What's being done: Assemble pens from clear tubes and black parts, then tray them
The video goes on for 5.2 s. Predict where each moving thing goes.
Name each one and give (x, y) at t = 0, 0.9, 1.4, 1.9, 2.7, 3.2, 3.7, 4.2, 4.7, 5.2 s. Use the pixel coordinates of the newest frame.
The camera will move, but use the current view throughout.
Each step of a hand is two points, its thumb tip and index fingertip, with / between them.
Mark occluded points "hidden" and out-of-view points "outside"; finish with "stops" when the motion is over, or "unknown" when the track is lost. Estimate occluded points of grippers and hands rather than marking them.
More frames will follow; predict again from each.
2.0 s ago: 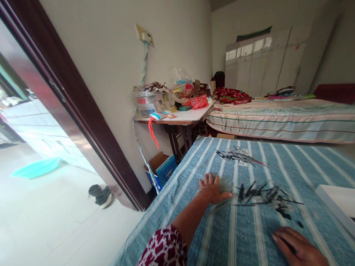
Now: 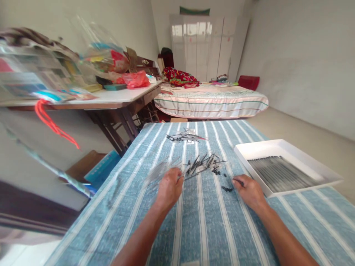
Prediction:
clear pen tube: hidden (192, 198) (191, 201) (195, 200) (192, 215) (185, 207) (189, 211) (190, 212) (190, 212) (192, 205)
black pen refill: hidden hidden (211, 166) (207, 183) (193, 210) (185, 207) (189, 213) (189, 214) (189, 214) (191, 207)
left hand: (183, 179)/(184, 178) (198, 189)/(198, 186) (196, 189)/(199, 181) (201, 193)/(207, 187) (200, 195)/(207, 189) (189, 189)/(194, 178) (197, 192)/(202, 182) (197, 190)/(201, 181) (198, 190)/(202, 184) (198, 190)/(202, 188)
right hand: (234, 180)/(232, 182) (220, 163)/(220, 163) (219, 167)/(218, 167) (218, 177)/(214, 179) (207, 193)/(203, 193) (224, 165)/(223, 167) (224, 170)/(224, 172) (222, 169)/(221, 167) (226, 170)/(225, 170) (223, 175)/(222, 177)

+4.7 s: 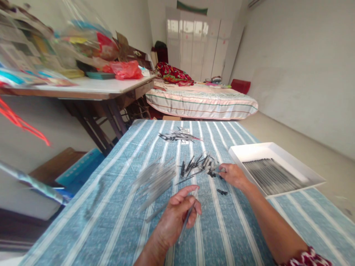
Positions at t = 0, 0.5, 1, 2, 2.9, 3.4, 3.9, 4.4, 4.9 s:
clear pen tube: (186, 221) (189, 213) (191, 212) (194, 216) (195, 215) (195, 214) (194, 210) stops
black pen refill: (186, 223) (188, 215) (190, 215) hidden hidden hidden hidden hidden hidden
small pen tip: hidden (217, 175) (202, 190) (203, 198) (204, 201) (203, 201) (200, 200) (200, 197) (202, 195)
left hand: (195, 196)/(198, 189) (196, 196)/(199, 193) (197, 200)/(201, 196) (200, 205)/(204, 209) (203, 207)/(205, 211) (203, 209)/(204, 209) (202, 208)/(202, 208) (203, 206)/(201, 206) (202, 207)/(200, 215)
right hand: (221, 173)/(220, 172) (219, 178)/(218, 180) (205, 190)/(203, 188) (205, 198)/(204, 200) (205, 200)/(206, 200) (201, 196)/(210, 206) (199, 194)/(204, 202) (198, 194)/(205, 201) (198, 189)/(210, 200)

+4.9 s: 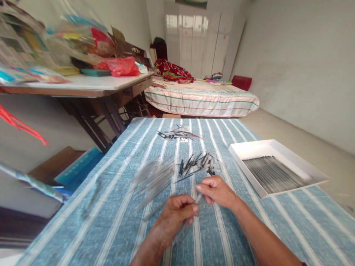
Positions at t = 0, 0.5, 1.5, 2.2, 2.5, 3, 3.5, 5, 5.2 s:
clear pen tube: (191, 211) (196, 205) (176, 188) (174, 190) (173, 190) (175, 192) (175, 193) (185, 194) (199, 190)
black pen refill: hidden hidden (176, 188) (174, 190) (173, 190) (175, 192) (175, 193) (185, 194) (199, 190)
small pen tip: (200, 194) (198, 190) (162, 178) (151, 179) (152, 180) (154, 184) (155, 182) (173, 174) (190, 175)
small black end cap: hidden hidden (210, 185) (193, 198) (191, 197) (192, 197) (190, 199) hidden hidden
left hand: (200, 206)/(198, 215) (201, 212)/(200, 224) (179, 186)/(178, 185) (170, 183)/(169, 183) (172, 184)/(171, 185) (177, 187)/(174, 190) (176, 186)/(175, 191) (191, 193)/(189, 201) (191, 191)/(191, 201)
right hand: (196, 188)/(209, 199) (193, 187)/(207, 199) (208, 185)/(213, 185) (192, 202)/(194, 202) (190, 201)/(191, 201) (191, 200)/(192, 204) (189, 201)/(190, 206) (191, 210)/(190, 211) (208, 201)/(207, 205)

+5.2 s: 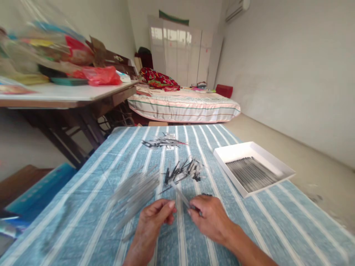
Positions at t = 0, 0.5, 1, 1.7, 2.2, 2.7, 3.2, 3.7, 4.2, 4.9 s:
clear pen tube: (184, 199) (191, 214) (261, 156) (261, 161) hidden hidden hidden hidden hidden hidden
clear pen tube: (130, 235) (130, 235) hidden hidden hidden hidden hidden (138, 209) (142, 208) (128, 223)
black pen refill: (184, 199) (191, 214) (261, 156) hidden hidden hidden hidden hidden hidden hidden
black pen refill: hidden hidden hidden hidden hidden hidden hidden hidden (169, 179) (151, 247)
small pen tip: (175, 185) (174, 209) (252, 149) hidden hidden hidden hidden hidden hidden hidden
left hand: (175, 202)/(175, 213) (187, 210)/(188, 210) (172, 200)/(172, 198) (179, 201)/(176, 202) (167, 199)/(166, 201) (150, 207)/(151, 209) (155, 210)/(158, 216) (148, 200)/(151, 191) (149, 199)/(152, 189) (127, 200)/(122, 196)
right hand: (193, 210)/(193, 215) (211, 222)/(211, 225) (272, 165)/(270, 166) (270, 169)/(272, 171) unknown

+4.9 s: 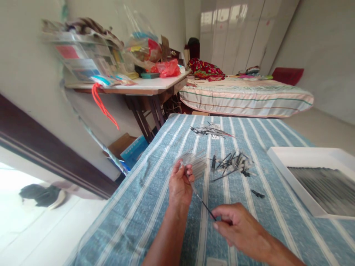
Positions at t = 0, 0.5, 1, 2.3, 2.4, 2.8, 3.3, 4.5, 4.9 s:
clear pen tube: (190, 182) (198, 179) (213, 179) (213, 178) (209, 178) (210, 182) (217, 185) (218, 187) (221, 189)
black pen refill: (205, 206) (201, 183) (213, 179) (213, 178) (209, 178) hidden hidden hidden hidden
small pen tip: hidden hidden hidden (221, 161) (220, 162) (220, 162) (224, 170) (223, 179) (225, 179)
left hand: (186, 166)/(183, 162) (195, 168)/(190, 166) (203, 172)/(199, 173) (216, 177)/(220, 177) (213, 174)/(216, 169) (217, 176)/(220, 168) (223, 181)/(225, 173) (225, 189)/(228, 195) (227, 189)/(229, 196)
right hand: (216, 225)/(213, 232) (212, 202)/(214, 201) (230, 180)/(229, 183) (224, 161)/(224, 164) (222, 163)/(223, 166) (221, 164)/(220, 163) (228, 173)/(225, 171) (224, 182)/(227, 185) (227, 183)/(229, 185)

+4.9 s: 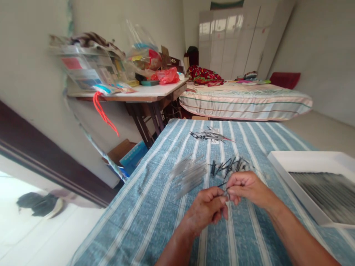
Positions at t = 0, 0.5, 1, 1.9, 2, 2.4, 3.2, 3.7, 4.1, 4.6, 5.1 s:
clear pen tube: (221, 197) (217, 193) (219, 195) (219, 195) (218, 194) (218, 192) (210, 188) (208, 181) (209, 181) (213, 183) (213, 185)
black pen refill: hidden hidden hidden (219, 195) (218, 194) (218, 192) (210, 188) (208, 181) (209, 181) (213, 183) (213, 185)
small pen tip: (225, 186) (222, 185) (223, 188) (223, 188) (224, 186) (224, 184) (204, 167) (194, 168) (189, 171) (192, 171) (192, 173)
small black end cap: hidden hidden hidden hidden hidden hidden (257, 179) (256, 175) (232, 194) (231, 194) (229, 193)
left hand: (227, 197)/(229, 205) (225, 197)/(226, 200) (226, 197)/(227, 200) (225, 197)/(225, 200) (224, 197)/(225, 199) (223, 194)/(225, 197) (213, 178)/(209, 181) (210, 177)/(206, 173) (207, 176)/(203, 176) (210, 178)/(207, 178) (209, 178)/(206, 180)
right hand: (227, 191)/(229, 193) (223, 186)/(226, 191) (222, 185)/(230, 194) (223, 183)/(233, 193) (223, 183)/(232, 192) (225, 182)/(231, 189) (256, 180)/(255, 182) (255, 178)/(254, 180) (233, 196)/(232, 199) (231, 196)/(231, 199) (229, 194)/(228, 198)

